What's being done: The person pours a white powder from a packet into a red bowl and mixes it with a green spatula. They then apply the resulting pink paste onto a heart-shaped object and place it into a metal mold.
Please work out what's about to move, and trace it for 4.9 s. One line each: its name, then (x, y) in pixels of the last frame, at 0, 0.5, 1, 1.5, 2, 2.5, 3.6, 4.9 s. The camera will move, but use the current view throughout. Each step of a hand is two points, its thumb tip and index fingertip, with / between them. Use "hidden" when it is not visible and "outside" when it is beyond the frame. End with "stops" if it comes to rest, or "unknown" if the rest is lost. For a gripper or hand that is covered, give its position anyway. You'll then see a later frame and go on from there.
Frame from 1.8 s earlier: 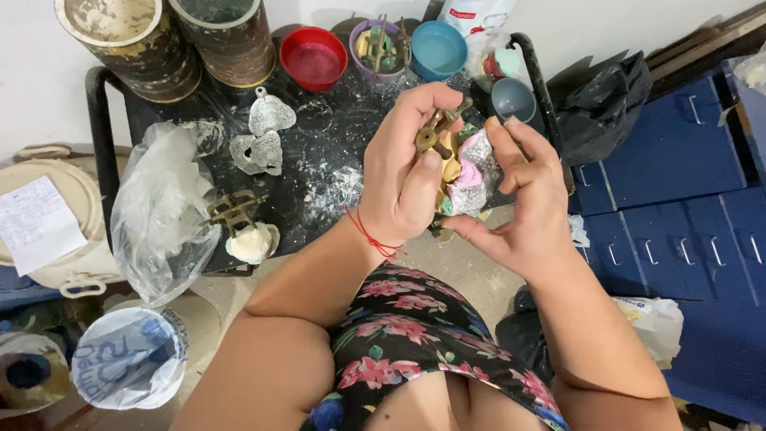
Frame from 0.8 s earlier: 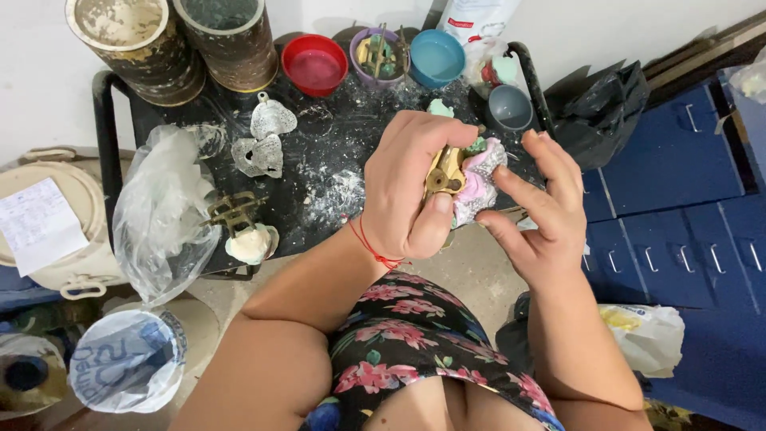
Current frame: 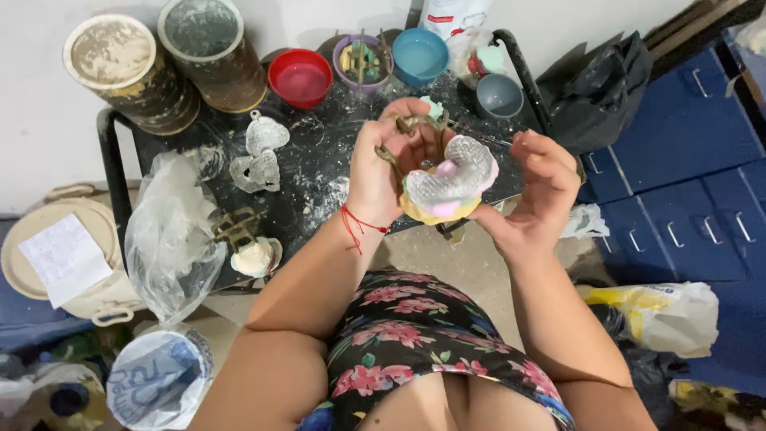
brass dental articulator with yellow cast and pink-filled impression tray: (440, 174) (431, 173) (431, 181) (433, 168) (434, 174) (424, 162) (441, 183) (469, 224)
left hand: (386, 117)/(426, 110) (389, 126)/(436, 131) (399, 131)/(452, 134) (388, 131)/(413, 118) (396, 133)/(432, 133) (379, 128)/(405, 123) (411, 137)/(442, 141) (451, 240)/(514, 201)
right hand: (465, 212)/(531, 160) (471, 219)/(537, 179) (484, 273)/(572, 186) (419, 267)/(528, 189) (482, 269)/(557, 183) (421, 257)/(501, 192) (473, 294)/(512, 236) (608, 296)/(555, 258)

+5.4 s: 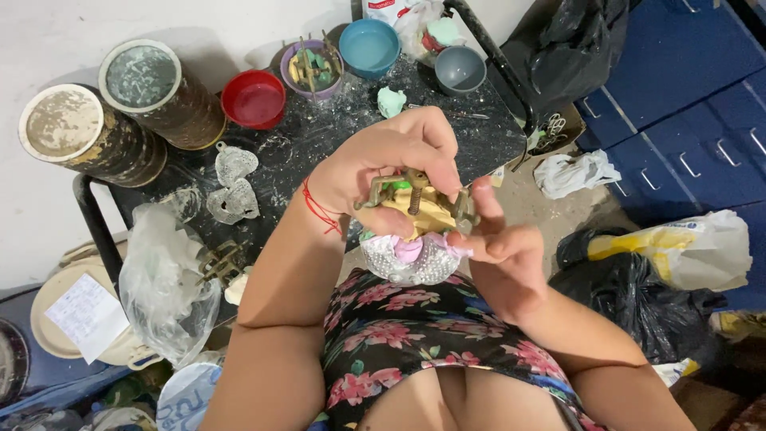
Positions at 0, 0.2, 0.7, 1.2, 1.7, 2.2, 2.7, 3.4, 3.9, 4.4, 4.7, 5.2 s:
brass dental articulator with yellow cast and pink-filled impression tray: (413, 225) (410, 222) (423, 221) (434, 214) (438, 212) (431, 209) (435, 198) (424, 206) (416, 206) (417, 182) (421, 196) (416, 187)
left hand: (410, 228)/(452, 193) (410, 224)/(446, 183) (422, 266)/(460, 197) (433, 289)/(479, 180) (431, 287)/(490, 184) (412, 266)/(482, 173) (423, 255)/(473, 152) (412, 283)/(462, 173) (404, 284)/(449, 177) (414, 241)/(411, 125) (415, 288)/(416, 166) (417, 268)/(409, 144)
right hand: (536, 301)/(493, 259) (512, 308)/(493, 266) (535, 318)/(521, 261) (480, 306)/(484, 222) (563, 242)/(516, 207) (561, 233)/(527, 190) (499, 281)/(503, 227) (490, 310)/(506, 267) (513, 280)/(521, 253) (544, 262)/(552, 227) (489, 305)/(508, 224) (461, 282)/(473, 206)

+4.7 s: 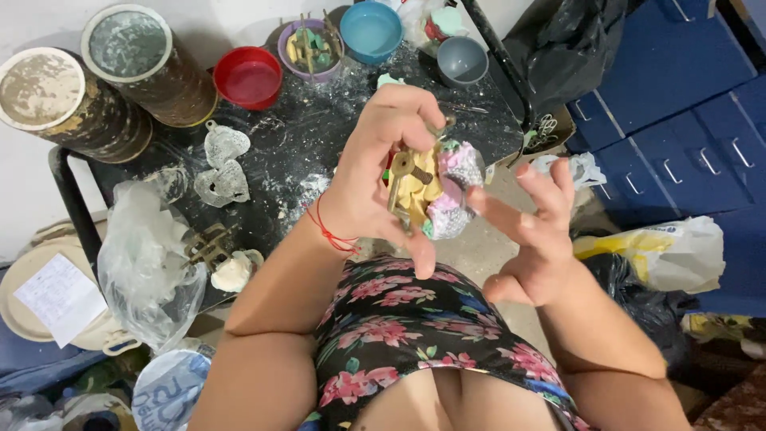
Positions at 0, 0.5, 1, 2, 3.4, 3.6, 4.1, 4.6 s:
brass dental articulator with yellow cast and pink-filled impression tray: (431, 183) (427, 173) (424, 170) (412, 162) (387, 138) (377, 144) (362, 175) (294, 190)
left hand: (420, 278)/(427, 151) (424, 257)/(421, 128) (439, 269)/(403, 150) (437, 262)/(380, 140) (351, 105)/(335, 85) (303, 91)/(367, 73) (318, 102)/(403, 94) (215, 141)/(300, 107)
right hand: (490, 297)/(517, 216) (463, 274)/(483, 196) (569, 275)/(557, 159) (466, 308)/(531, 222) (507, 263)/(583, 181) (529, 236)/(586, 148) (510, 258)/(549, 164) (476, 200)/(488, 139)

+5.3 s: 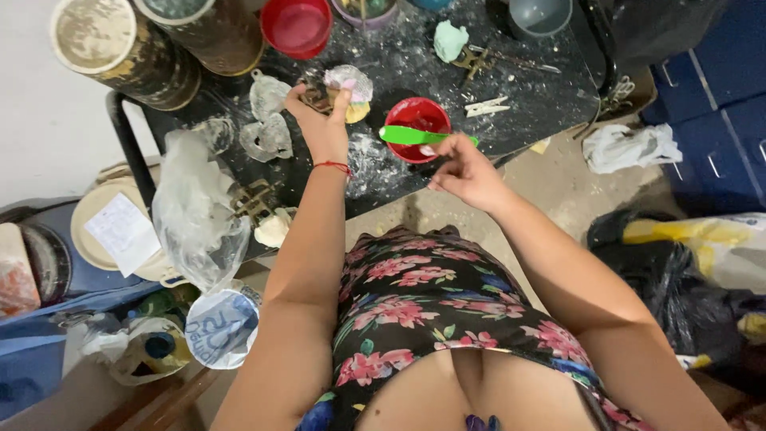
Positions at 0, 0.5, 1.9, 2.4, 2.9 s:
green spatula: (426, 136) (426, 136) (426, 136) (431, 143) (453, 150)
left hand: (345, 91)/(306, 88) (345, 102)/(307, 99) (438, 160)/(440, 90) (436, 174)/(413, 84) (449, 178)/(430, 93)
right hand: (436, 179)/(441, 157) (441, 162)/(431, 159) (470, 186)/(468, 193) (466, 142)/(455, 124) (466, 169)/(459, 149)

